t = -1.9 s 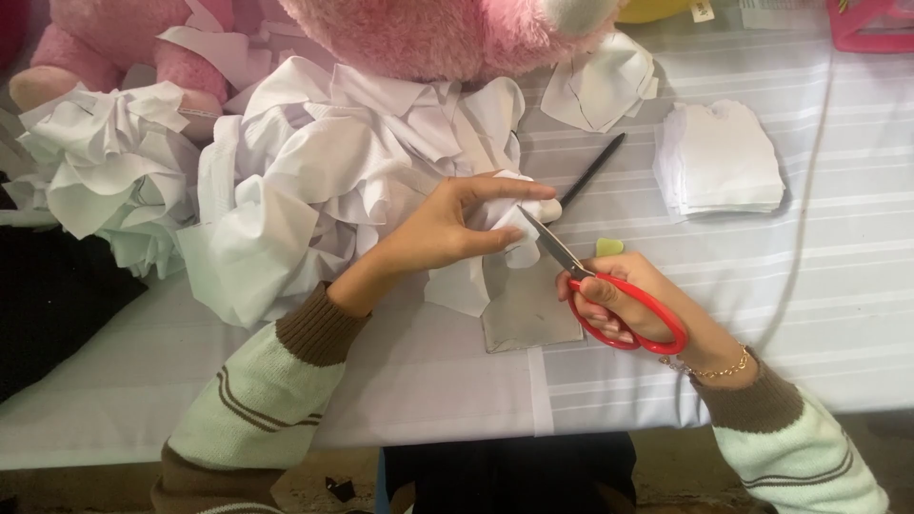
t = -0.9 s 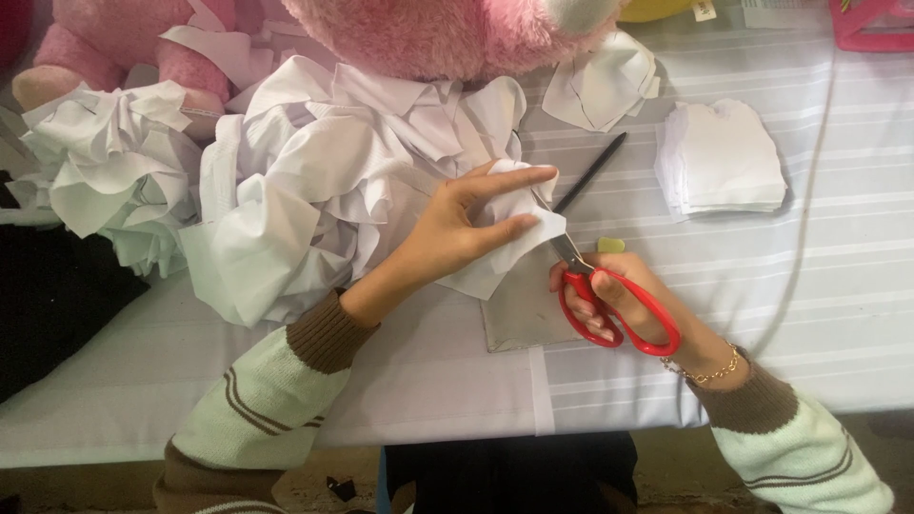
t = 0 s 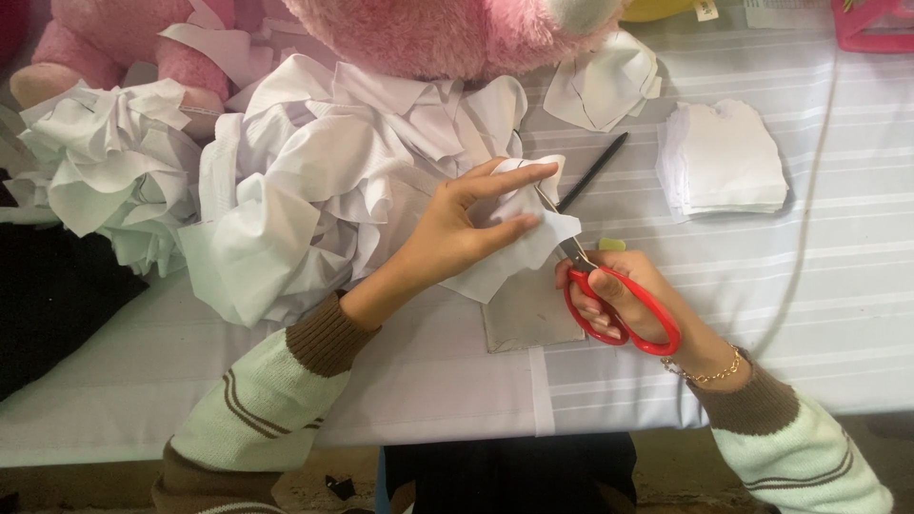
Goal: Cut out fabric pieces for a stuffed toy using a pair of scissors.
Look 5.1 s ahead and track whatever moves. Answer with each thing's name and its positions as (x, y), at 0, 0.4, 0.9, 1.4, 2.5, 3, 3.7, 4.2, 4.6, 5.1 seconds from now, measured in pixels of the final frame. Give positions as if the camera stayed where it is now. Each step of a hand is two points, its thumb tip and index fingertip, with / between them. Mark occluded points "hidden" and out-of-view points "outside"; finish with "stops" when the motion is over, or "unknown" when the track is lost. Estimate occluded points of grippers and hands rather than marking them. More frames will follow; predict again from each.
left hand: (539, 225)/(553, 165) (541, 223)/(554, 166) (532, 211)/(546, 161) (534, 213)/(541, 153) (552, 227)/(537, 147) (544, 216)/(549, 161) (545, 227)/(546, 156) (561, 239)/(550, 154) (558, 242)/(547, 159) (549, 227)/(546, 160)
right hand: (588, 268)/(575, 299) (590, 266)/(581, 299) (588, 263)/(574, 296) (586, 259)/(580, 300) (604, 259)/(572, 307) (608, 263)/(562, 294) (611, 262)/(562, 291) (606, 270)/(556, 289) (594, 271)/(568, 302) (597, 273)/(567, 303)

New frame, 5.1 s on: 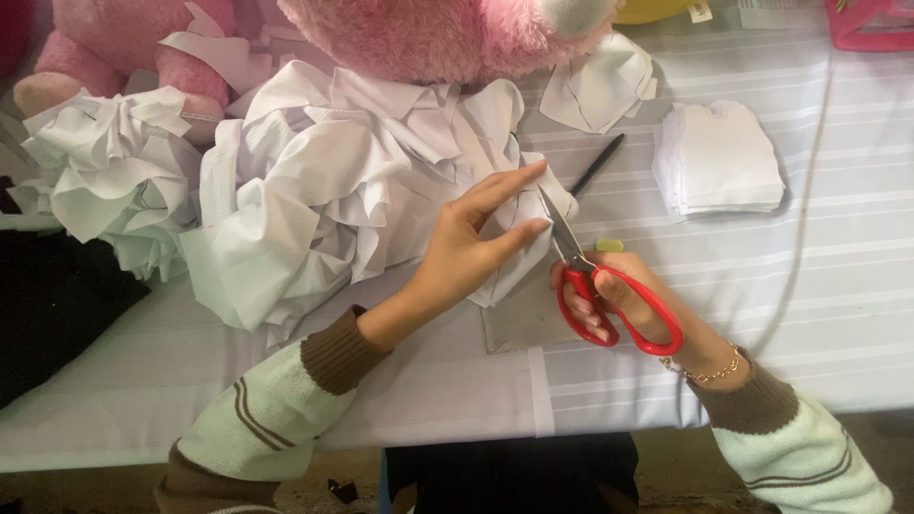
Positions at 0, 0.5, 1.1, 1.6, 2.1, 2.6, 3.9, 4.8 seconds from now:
left hand: (545, 228)/(542, 161) (539, 225)/(525, 147) (541, 229)/(549, 172) (547, 231)/(540, 162) (533, 216)/(522, 155) (534, 219)/(522, 158) (534, 215)/(527, 193) (520, 197)/(522, 175)
right hand: (594, 273)/(565, 303) (586, 271)/(576, 306) (593, 273)/(575, 310) (592, 270)/(569, 300) (594, 264)/(571, 294) (588, 263)/(572, 296) (586, 245)/(586, 290) (582, 257)/(562, 289)

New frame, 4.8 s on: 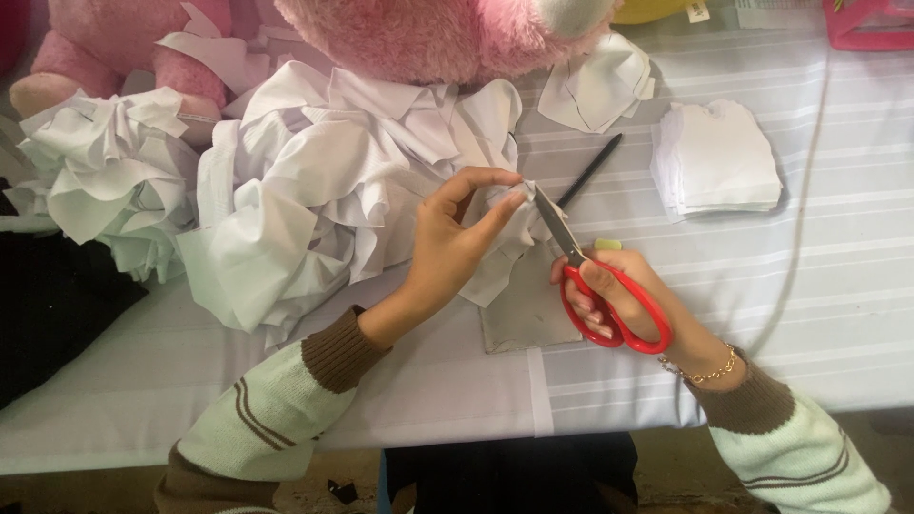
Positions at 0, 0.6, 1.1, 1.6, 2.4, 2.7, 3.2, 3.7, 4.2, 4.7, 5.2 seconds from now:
red-handled scissors: (587, 271) (587, 272) (586, 274) (586, 273) (597, 258) (598, 253) (586, 262) (610, 245) (605, 246) (593, 261) (577, 279)
white fabric piece with pen outline: (511, 234) (510, 235) (507, 230) (506, 231) (506, 227) (528, 255) (532, 257) (530, 239) (538, 257) (512, 219) (494, 193)
left hand: (518, 199)/(520, 177) (518, 209)/(525, 175) (521, 206)/(526, 166) (524, 209)/(522, 155) (513, 193)/(490, 130) (558, 272)/(552, 164) (577, 297)/(517, 131) (528, 214)/(536, 218) (526, 238)/(555, 233) (529, 210)/(537, 192) (517, 191)/(515, 148)
right hand: (581, 258)/(561, 290) (588, 269)/(549, 286) (575, 271)/(558, 289) (573, 270)/(565, 292) (599, 251)/(571, 271) (582, 260)/(563, 244) (563, 272)/(561, 280) (587, 245)/(579, 244) (581, 250)/(572, 250) (610, 261)/(557, 266) (591, 277)/(545, 301)

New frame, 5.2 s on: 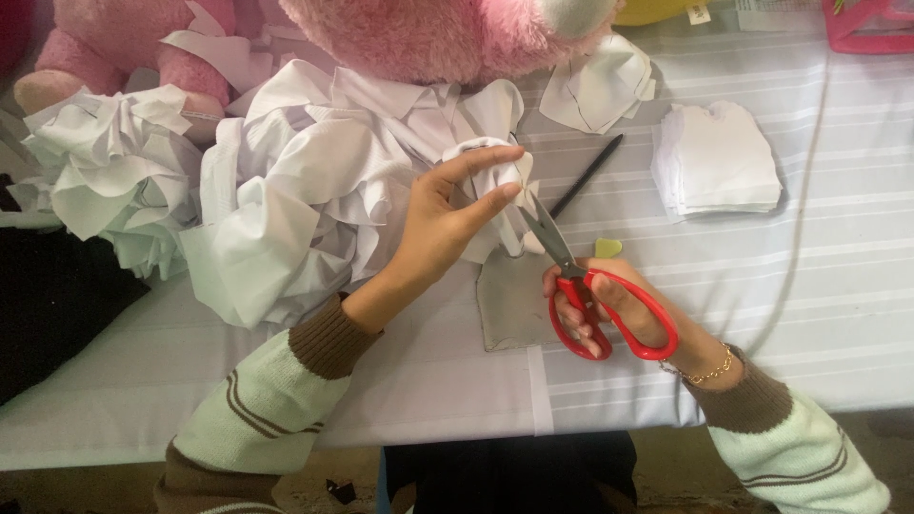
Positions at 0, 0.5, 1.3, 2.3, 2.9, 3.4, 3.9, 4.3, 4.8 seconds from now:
white fabric piece with pen outline: (497, 193) (511, 202) (512, 203) (510, 198) (517, 203) (525, 209) stops
left hand: (521, 190)/(519, 148) (535, 212)/(539, 162) (532, 218)/(541, 157) (533, 218)/(535, 154) (546, 236)/(546, 150) (554, 249)/(546, 148) (563, 257)/(555, 154) (543, 226)/(547, 163) (545, 230)/(547, 163)
right hand: (594, 277)/(547, 301) (587, 283)/(556, 298) (579, 279)/(565, 301) (576, 273)/(564, 297) (611, 281)/(551, 290) (608, 285)/(550, 292) (601, 284)/(551, 293) (606, 276)/(556, 285) (601, 278)/(557, 288)

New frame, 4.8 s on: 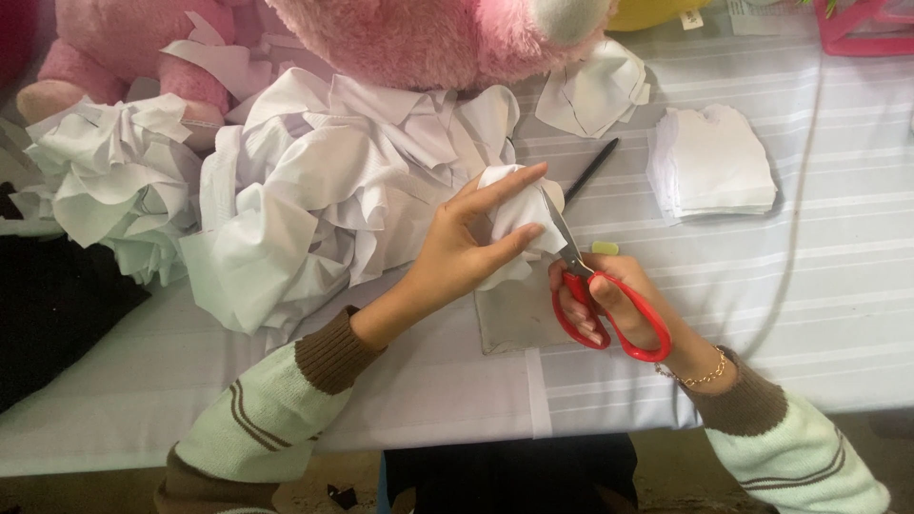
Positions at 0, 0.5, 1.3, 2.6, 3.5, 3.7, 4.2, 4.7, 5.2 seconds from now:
white fabric piece with pen outline: (521, 214) (521, 213) (521, 211) (518, 209) (520, 218) (524, 221) (519, 221) (503, 227) (501, 223)
left hand: (540, 233)/(541, 167) (536, 231)/(536, 162) (540, 227)/(530, 154) (534, 224)/(527, 145) (540, 231)/(531, 144) (522, 208)/(514, 166) (529, 223)/(536, 188) (497, 220)/(524, 186) (500, 231)/(529, 179)
right hand: (595, 279)/(553, 290) (591, 273)/(552, 289) (582, 265)/(554, 288) (598, 277)/(545, 296) (596, 273)/(556, 289) (600, 268)/(558, 287) (593, 273)/(555, 290) (579, 282)/(555, 300) (572, 279)/(560, 305)

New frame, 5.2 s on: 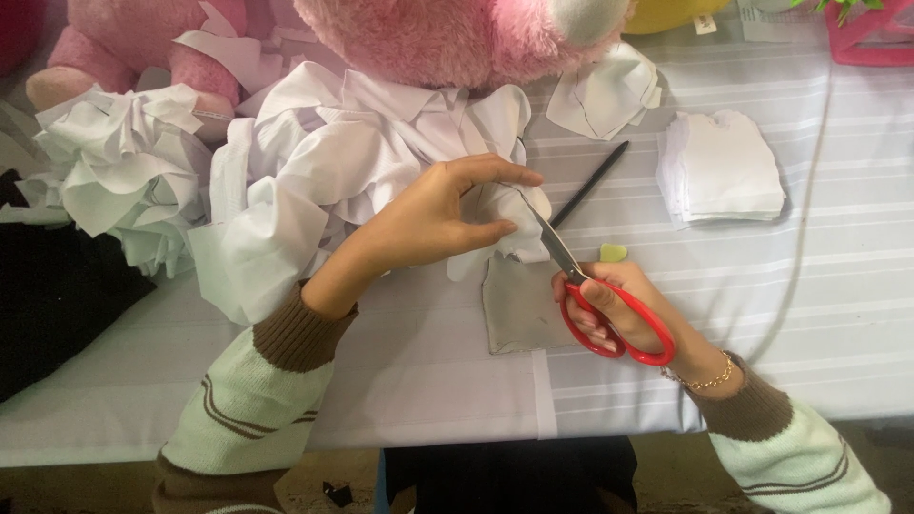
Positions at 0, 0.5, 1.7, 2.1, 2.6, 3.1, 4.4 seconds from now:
red-handled scissors: (587, 287) (587, 287) (587, 287) (601, 273) (590, 273) (599, 264) (610, 251)
white fabric piece with pen outline: (511, 223) (514, 222) (516, 223) (520, 217) (498, 192) (527, 282) (547, 234)
left hand: (510, 231)/(541, 179) (510, 231)/(539, 178) (531, 243)/(551, 165) (499, 219)/(499, 212) (507, 179)/(516, 187) (536, 275)/(533, 282) (549, 261)/(560, 252)
right hand: (579, 280)/(565, 306) (575, 280)/(570, 307) (605, 293)/(554, 301) (632, 272)/(566, 280) (585, 287)/(568, 289) (578, 278)/(563, 279) (588, 258)/(576, 251)

